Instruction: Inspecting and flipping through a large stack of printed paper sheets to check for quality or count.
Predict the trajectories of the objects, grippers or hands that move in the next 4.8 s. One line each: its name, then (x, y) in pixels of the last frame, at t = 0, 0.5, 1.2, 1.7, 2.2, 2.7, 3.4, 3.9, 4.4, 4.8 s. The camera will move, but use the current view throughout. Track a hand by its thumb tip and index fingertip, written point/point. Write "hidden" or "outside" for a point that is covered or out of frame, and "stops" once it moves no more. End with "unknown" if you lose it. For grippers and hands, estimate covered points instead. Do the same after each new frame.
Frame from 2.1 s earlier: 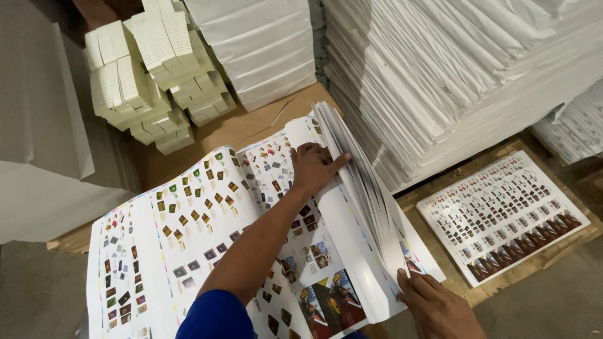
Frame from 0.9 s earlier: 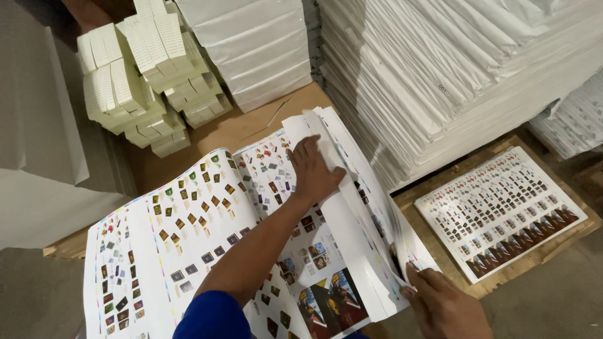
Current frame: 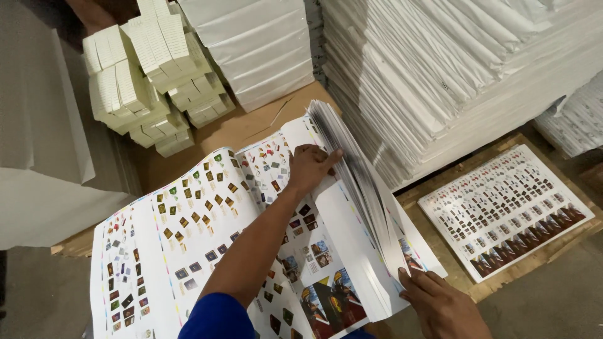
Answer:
left hand: (341, 154)/(331, 178) (343, 157)/(327, 177) (338, 163)/(330, 172) (335, 164)/(338, 176) (328, 143)/(334, 173) (345, 158)/(330, 177) (344, 158)/(328, 175) (343, 158)/(325, 177) (339, 169)/(320, 148) (342, 177)/(338, 177)
right hand: (409, 300)/(399, 278) (410, 298)/(400, 276) (409, 300)/(399, 277) (422, 273)/(426, 263) (409, 298)/(402, 274) (407, 297)/(402, 274) (410, 297)/(403, 276) (412, 297)/(404, 276) (414, 291)/(417, 267) (426, 282)/(420, 268)

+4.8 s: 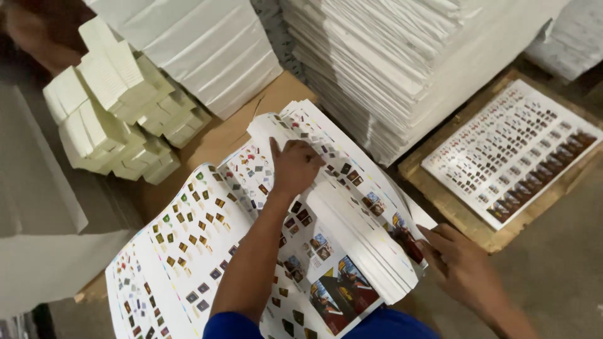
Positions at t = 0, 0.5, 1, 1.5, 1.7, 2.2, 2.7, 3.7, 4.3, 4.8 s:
left hand: (322, 163)/(319, 164) (305, 134)/(303, 157) (322, 142)/(305, 171) (319, 142)/(305, 171) (319, 143)/(307, 173) (319, 144)/(303, 172) (320, 146)/(305, 173) (318, 146)/(302, 174) (316, 148)/(300, 174) (330, 163)/(317, 163)
right hand: (424, 249)/(416, 236) (408, 298)/(396, 255) (418, 284)/(395, 256) (414, 273)/(397, 250) (408, 273)/(395, 251) (413, 273)/(397, 252) (407, 272)/(396, 250) (408, 270)/(397, 249) (410, 263)/(402, 241) (431, 243)/(434, 235)

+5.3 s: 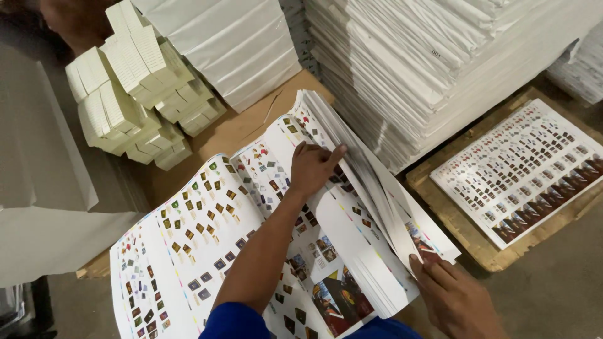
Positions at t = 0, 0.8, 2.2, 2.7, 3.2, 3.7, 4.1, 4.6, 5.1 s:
left hand: (344, 149)/(332, 176) (327, 158)/(305, 125) (335, 146)/(329, 162) (332, 158)/(322, 162) (331, 163)/(321, 152) (332, 163)/(316, 123) (329, 157)/(344, 157) (335, 161)/(339, 160) (324, 153)/(332, 171)
right hand: (425, 286)/(412, 260) (428, 259)/(440, 241) (406, 292)/(404, 271) (438, 261)/(451, 243) (448, 256)/(452, 239) (443, 252)/(453, 237) (434, 246)/(441, 238) (425, 247)/(427, 244) (422, 268)/(424, 271)

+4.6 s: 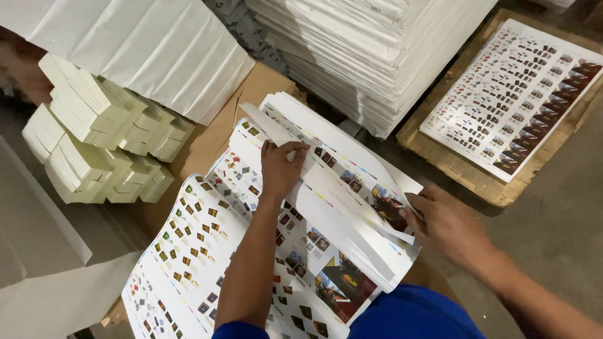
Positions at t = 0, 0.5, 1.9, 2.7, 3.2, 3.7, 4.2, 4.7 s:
left hand: (302, 151)/(306, 150) (287, 148)/(301, 163) (302, 139)/(298, 170) (313, 148)/(300, 166) (308, 143)/(297, 162) (299, 139)/(301, 164) (317, 149)/(299, 165) (314, 154)/(299, 168)
right hand: (407, 212)/(410, 208) (407, 235)/(412, 236) (414, 235)/(409, 228) (421, 212)/(424, 189) (418, 216)/(414, 200) (408, 226)/(408, 229) (407, 235)/(420, 241) (410, 230)/(416, 232)

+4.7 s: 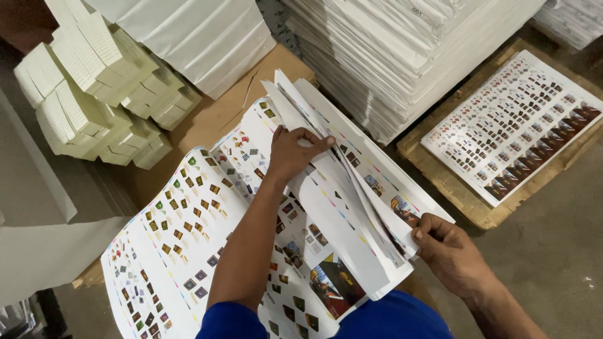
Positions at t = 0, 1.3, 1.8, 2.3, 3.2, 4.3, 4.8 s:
stack of large printed sheets: (334, 192) (331, 194) (333, 192) (324, 194) (329, 202) (321, 209) (324, 209)
left hand: (333, 143)/(313, 155) (330, 139)/(313, 160) (328, 138)/(313, 159) (309, 145)/(298, 157) (331, 156)/(322, 150) (314, 167)/(311, 164) (315, 168)/(313, 164)
right hand: (415, 236)/(421, 239) (406, 231)/(398, 213) (417, 220)/(420, 215) (385, 261)/(381, 254) (357, 307)/(355, 292) (418, 229)/(425, 209) (426, 225)/(429, 213)

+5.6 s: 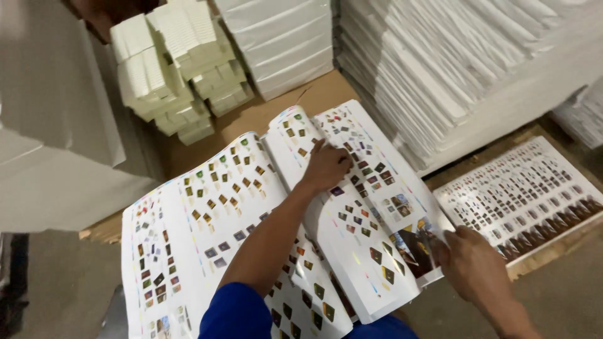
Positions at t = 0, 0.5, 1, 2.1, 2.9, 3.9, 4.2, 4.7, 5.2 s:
stack of large printed sheets: (351, 212) (364, 203) (362, 202) (358, 211) (365, 205) (364, 204) (363, 202) stops
left hand: (348, 162)/(348, 168) (330, 129)/(345, 132) (345, 143)/(341, 154) (354, 169)/(350, 166) (359, 144)/(343, 174) (361, 152)/(333, 179) stops
right hand: (435, 241)/(443, 250) (424, 273)/(415, 257) (424, 278)/(413, 255) (437, 251)/(441, 263) (435, 277)/(424, 250) (435, 281)/(425, 253) (432, 278)/(422, 252) (431, 274)/(424, 252) (430, 276)/(424, 261)

